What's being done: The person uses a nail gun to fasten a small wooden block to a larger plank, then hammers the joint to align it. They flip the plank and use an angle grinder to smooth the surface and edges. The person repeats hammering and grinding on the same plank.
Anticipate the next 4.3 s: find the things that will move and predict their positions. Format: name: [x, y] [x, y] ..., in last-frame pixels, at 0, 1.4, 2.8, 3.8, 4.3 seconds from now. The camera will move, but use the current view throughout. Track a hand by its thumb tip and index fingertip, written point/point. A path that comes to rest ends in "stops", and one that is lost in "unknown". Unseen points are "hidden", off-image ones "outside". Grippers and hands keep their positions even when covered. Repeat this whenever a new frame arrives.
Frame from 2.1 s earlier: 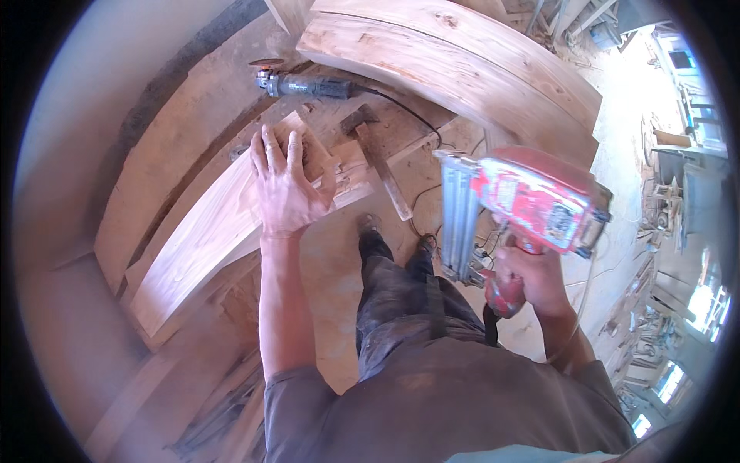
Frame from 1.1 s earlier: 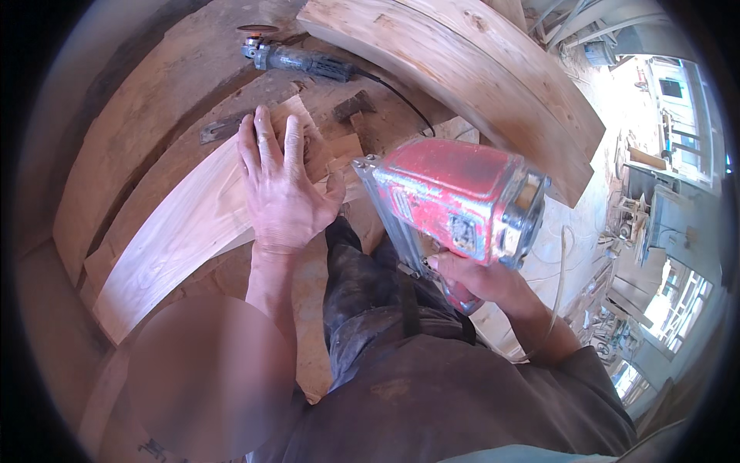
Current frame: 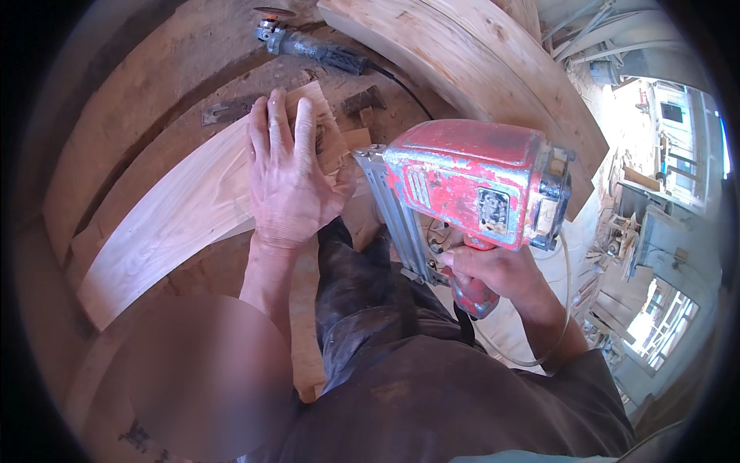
red pneumatic nail gun: [462, 197] [462, 181] [440, 205] [456, 201] [516, 49]
right hand: [450, 263]/[455, 258] [464, 242]/[465, 238] [420, 245]/[427, 241] [437, 258]/[439, 234] [518, 82]/[517, 37]

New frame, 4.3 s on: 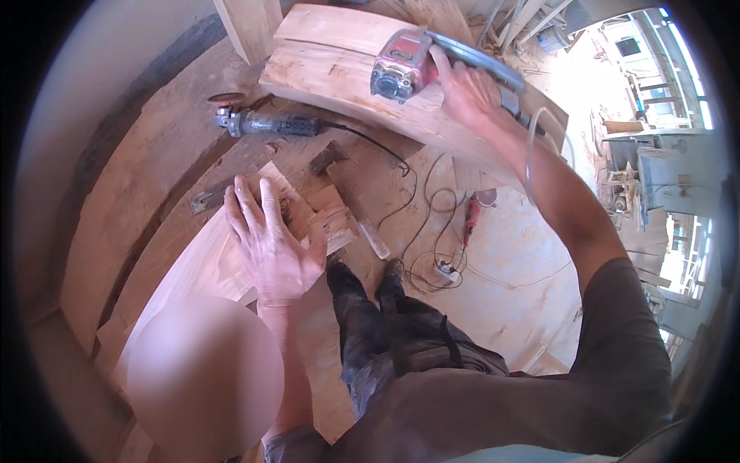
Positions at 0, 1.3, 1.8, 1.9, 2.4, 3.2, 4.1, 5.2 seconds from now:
red pneumatic nail gun: [434, 64] [451, 91] stops
wooden-handled hatchet hammer: [347, 197] [357, 185] [382, 222] [385, 223] [374, 226] [349, 230] [367, 235] [342, 174]
left hand: [312, 225]/[262, 177] [306, 227]/[260, 177] [304, 229]/[258, 177] [304, 231]/[256, 180] [303, 231]/[263, 180] [309, 229]/[259, 183] [298, 228]/[255, 179] [302, 236]/[256, 186]
right hand: [456, 90]/[440, 47] [353, 225]/[359, 221] [353, 273]/[361, 267] [353, 274]/[362, 267] [351, 275]/[351, 255] [358, 254]/[361, 238] [352, 278]/[361, 272] [349, 203]/[347, 191]

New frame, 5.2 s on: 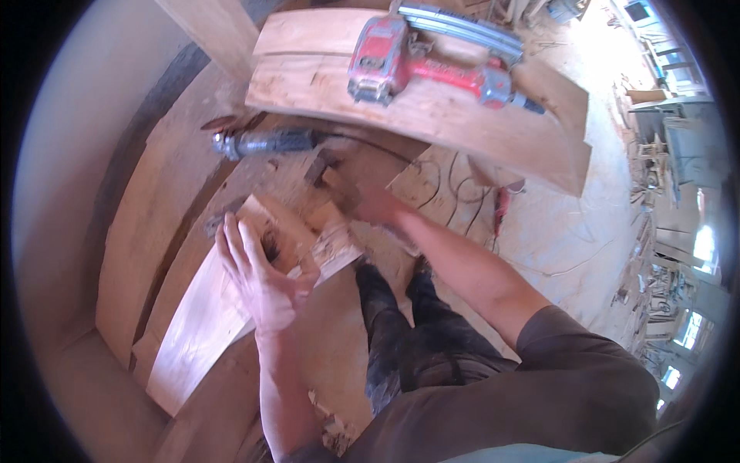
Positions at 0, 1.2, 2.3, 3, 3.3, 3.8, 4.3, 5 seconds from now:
red pneumatic nail gun: [425, 60] [496, 216] [422, 244] [412, 259] [411, 260] [461, 281] [465, 291] [456, 303]
wooden-handled hatchet hammer: [341, 189] [361, 199] stops
left hand: [300, 260]/[245, 219] [305, 257]/[253, 215] [304, 254]/[254, 213] [306, 254]/[256, 212] [310, 250]/[251, 213] [296, 267]/[251, 223] [273, 268]/[224, 228] [247, 288]/[192, 247]
right hand: [359, 212]/[357, 200] [495, 269]/[489, 229] [439, 293]/[428, 258] [420, 314]/[418, 289] [425, 312]/[428, 292] [464, 317]/[471, 304] [471, 302]/[462, 282] [463, 328]/[460, 320]

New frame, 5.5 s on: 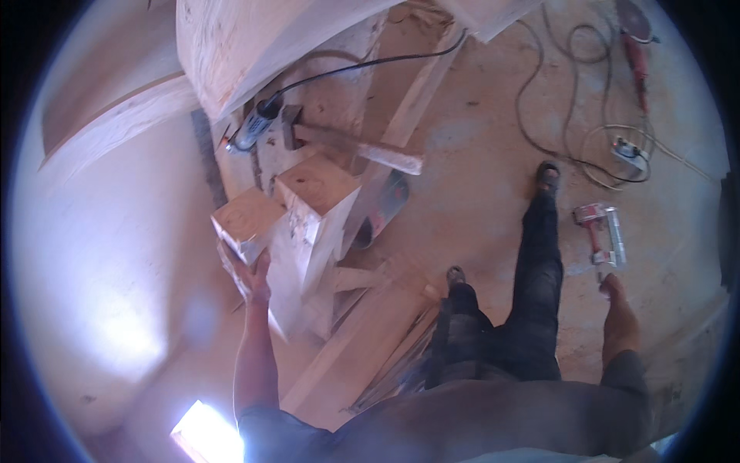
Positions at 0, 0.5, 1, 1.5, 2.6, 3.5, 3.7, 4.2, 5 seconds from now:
wooden-handled hatchet hammer: [347, 141] [347, 141] [333, 159] [275, 243] [260, 253] [255, 251] [260, 247] [274, 269] [249, 283]
left hand: [266, 255]/[223, 239] [284, 240]/[240, 227] [276, 235]/[235, 223] [268, 234]/[232, 223] [274, 231]/[235, 220] [267, 232]/[232, 222] stops
right hand: [603, 288]/[606, 283] [445, 137]/[450, 121] [370, 192]/[373, 168] [310, 259]/[307, 242] [305, 262]/[301, 250] [313, 257]/[306, 247] [319, 253]/[313, 241] [316, 266]/[326, 261] [309, 276]/[319, 276]

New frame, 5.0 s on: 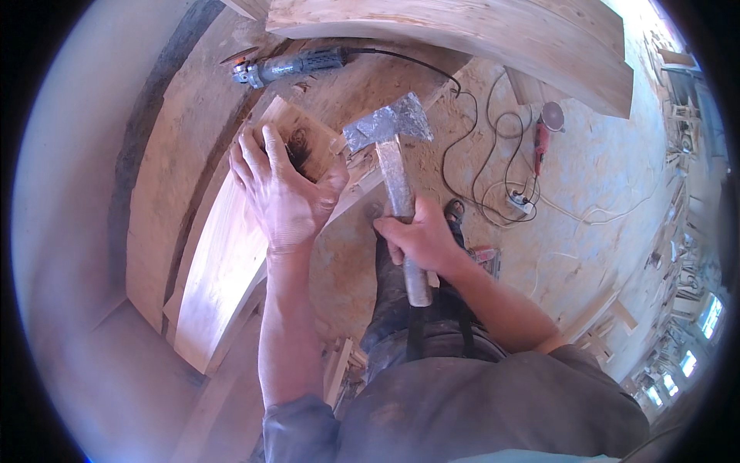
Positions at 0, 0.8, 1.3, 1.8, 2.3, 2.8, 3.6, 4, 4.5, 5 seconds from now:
wooden-handled hatchet hammer: [397, 185] [414, 129] stops
curved plank with dark knot: [235, 234] [235, 234] [235, 234] [250, 227] [249, 230] [250, 229] [251, 220] [253, 236] [267, 256] [259, 250]
left hand: [331, 162]/[269, 126] [326, 166]/[271, 121] [298, 217]/[252, 169] [273, 253]/[222, 217] [273, 253]/[223, 218] [272, 253]/[223, 216] [264, 261]/[220, 208] [259, 275]/[219, 206] [229, 299]/[219, 208] [220, 285]/[228, 212]
right hand: [380, 222]/[391, 223] [403, 136]/[405, 133] [414, 161]/[415, 134] [359, 164]/[350, 132] [356, 139]/[348, 132] [378, 130]/[374, 121] [348, 168]/[333, 135] [342, 184]/[343, 140] [348, 209]/[358, 162] [346, 234]/[356, 191]

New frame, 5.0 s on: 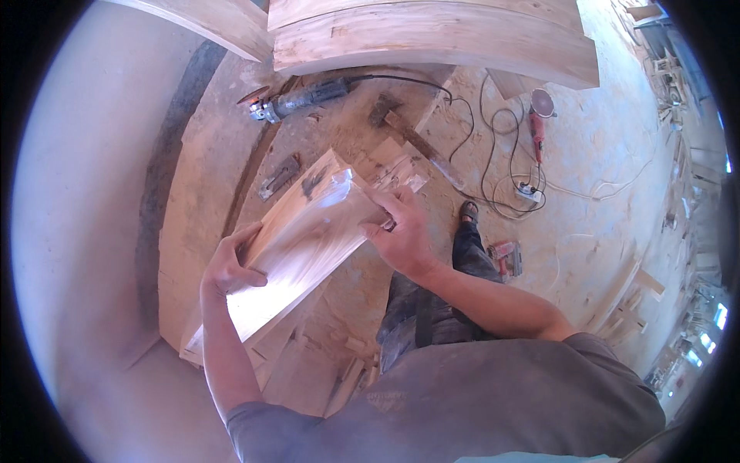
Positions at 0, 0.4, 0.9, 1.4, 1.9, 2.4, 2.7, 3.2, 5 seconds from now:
wooden-handled hatchet hammer: [414, 139] [414, 139] [414, 139] [414, 139] [414, 139] [422, 124] [407, 140] [348, 188] [338, 187]
curved plank with dark knot: [295, 249] [283, 255] [292, 269] [294, 283] [233, 304] [235, 250] [229, 253] stops
curved wooden plank with rough end: [387, 174] [387, 174] [387, 174] [264, 240] [188, 259] hidden hidden hidden hidden
left hand: [262, 286]/[263, 226] [272, 287]/[266, 229] [302, 301]/[282, 254] [308, 302]/[292, 271] [236, 331]/[216, 302] [254, 272]/[221, 234] [294, 189]/[245, 163] [292, 183]/[239, 156] [276, 186]/[230, 156]
right hand: [367, 228]/[370, 191] [367, 229]/[373, 196] [411, 232]/[408, 203] [425, 188]/[416, 160] [317, 215]/[301, 198] [437, 158]/[444, 144] [417, 175]/[421, 167] [342, 210]/[352, 203] [323, 213]/[331, 209]

